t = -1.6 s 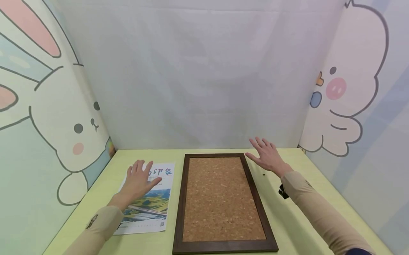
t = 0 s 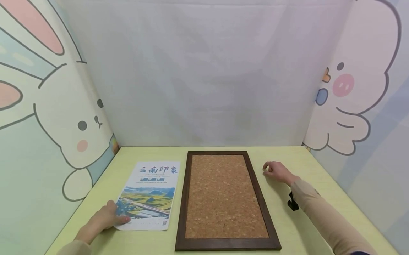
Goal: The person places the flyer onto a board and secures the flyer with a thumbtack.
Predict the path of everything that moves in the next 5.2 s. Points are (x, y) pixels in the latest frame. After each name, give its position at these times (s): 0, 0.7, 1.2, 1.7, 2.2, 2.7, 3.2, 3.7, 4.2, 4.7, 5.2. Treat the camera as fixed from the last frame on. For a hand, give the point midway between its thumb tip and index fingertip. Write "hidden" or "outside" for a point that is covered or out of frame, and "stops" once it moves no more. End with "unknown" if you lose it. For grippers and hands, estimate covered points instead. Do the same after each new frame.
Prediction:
landscape travel flyer: (148, 193) (149, 194) (149, 193) (150, 193) (149, 193) (152, 194) (151, 178) (168, 171) (191, 174) (207, 179) (218, 185)
left hand: (118, 217) (120, 220) (121, 222) (121, 222) (122, 222) (120, 214) (122, 199) (141, 192) (167, 193) (185, 195) (196, 200)

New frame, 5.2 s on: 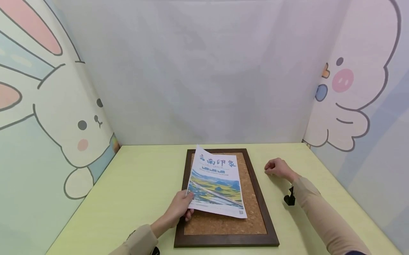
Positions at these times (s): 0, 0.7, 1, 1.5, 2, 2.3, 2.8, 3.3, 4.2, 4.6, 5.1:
small thumbtack: (265, 171) (265, 171) (262, 164) (239, 152) (225, 153) (221, 155) stops
left hand: (195, 197) (202, 207) (190, 211) (201, 204) unknown
right hand: (268, 173) (267, 173) (264, 165) (241, 154) (226, 155) (222, 156) stops

